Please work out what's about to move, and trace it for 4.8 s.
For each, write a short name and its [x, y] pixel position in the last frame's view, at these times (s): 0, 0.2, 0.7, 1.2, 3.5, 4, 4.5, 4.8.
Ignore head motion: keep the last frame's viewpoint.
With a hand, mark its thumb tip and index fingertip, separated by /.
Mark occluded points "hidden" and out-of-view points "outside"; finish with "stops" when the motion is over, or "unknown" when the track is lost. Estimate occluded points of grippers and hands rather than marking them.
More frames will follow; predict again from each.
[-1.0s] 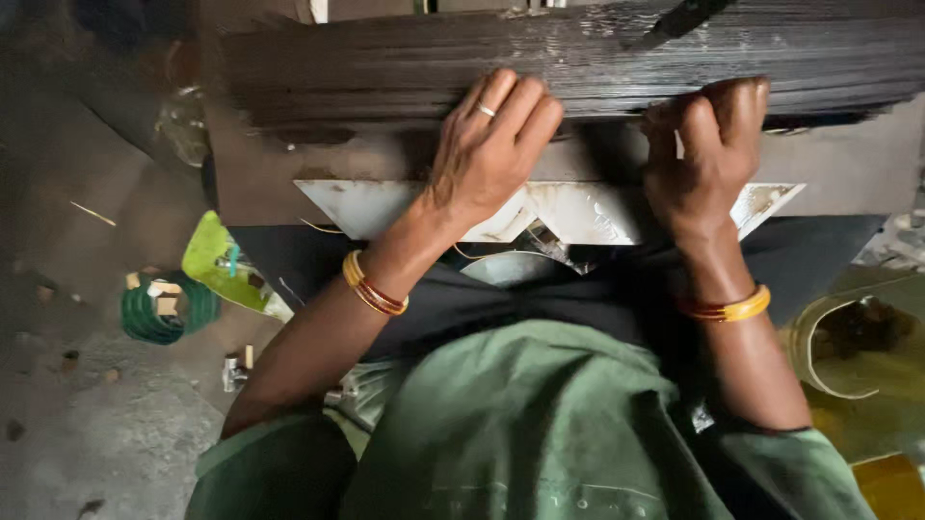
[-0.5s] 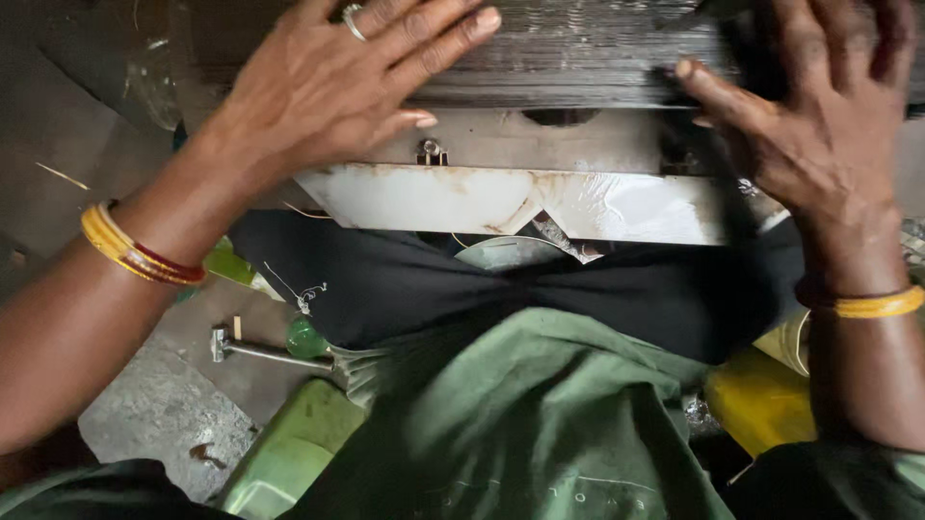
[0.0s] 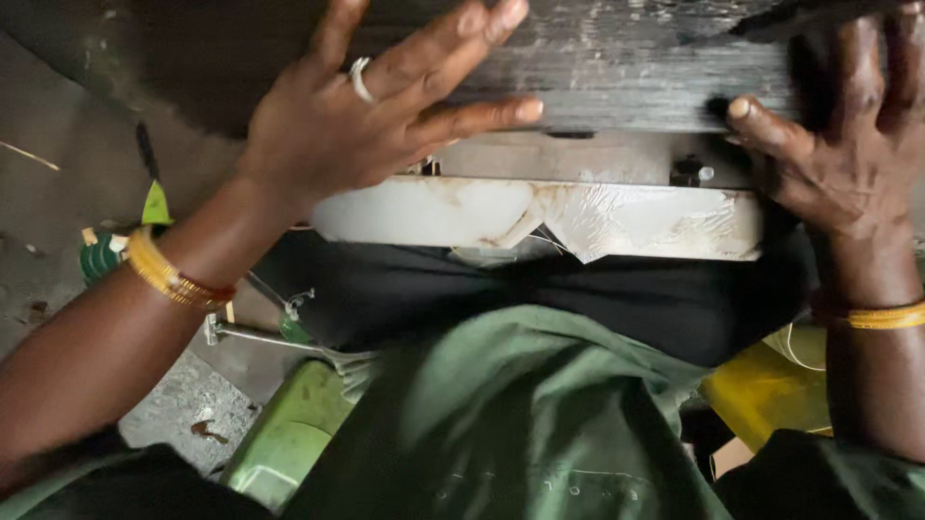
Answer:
notched trapezoid metal sheet: [546, 212] [546, 212] [549, 212] [557, 210] [640, 129] [619, 127] hidden hidden
left hand: [427, 118]/[496, 122] [508, 224]/[540, 166] [517, 228]/[515, 152] [523, 240]/[513, 157] [546, 121]/[549, 119] [535, 128]/[560, 108] [341, 123]/[352, 121] [339, 139]/[349, 140]
right hand: [760, 132]/[739, 102] [720, 175]/[725, 122] [568, 235]/[594, 159] [569, 234]/[606, 162] outside unknown

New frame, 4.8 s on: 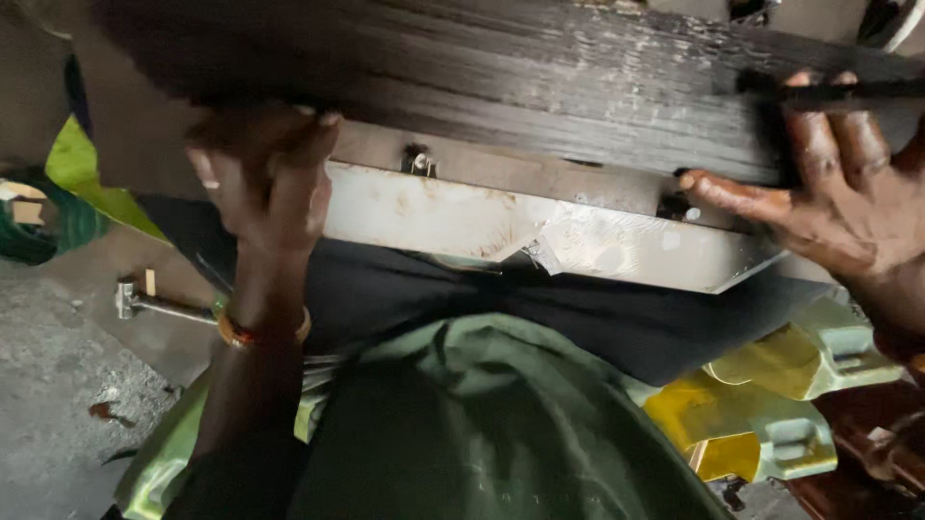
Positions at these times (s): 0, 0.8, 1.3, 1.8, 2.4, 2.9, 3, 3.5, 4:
notched trapezoid metal sheet: [532, 227] [534, 209] [541, 211] [458, 189] [438, 168] [438, 146] [427, 134] [513, 142] [575, 130]
left hand: [326, 123]/[338, 127] [505, 237]/[504, 164] [511, 231]/[515, 175] [248, 149]/[246, 131] [101, 66]/[99, 22] [86, 47]/[75, 20] [102, 60]/[92, 35] [168, 75]/[174, 74] [451, 123]/[464, 75]
right hand: [717, 197]/[684, 177] [569, 244]/[616, 181] [568, 238]/[621, 201] [638, 243]/[657, 237] [646, 204]/[648, 195] [656, 188]/[651, 175] [656, 177]/[648, 163] [699, 172]/[718, 174] [713, 175]/[732, 182]

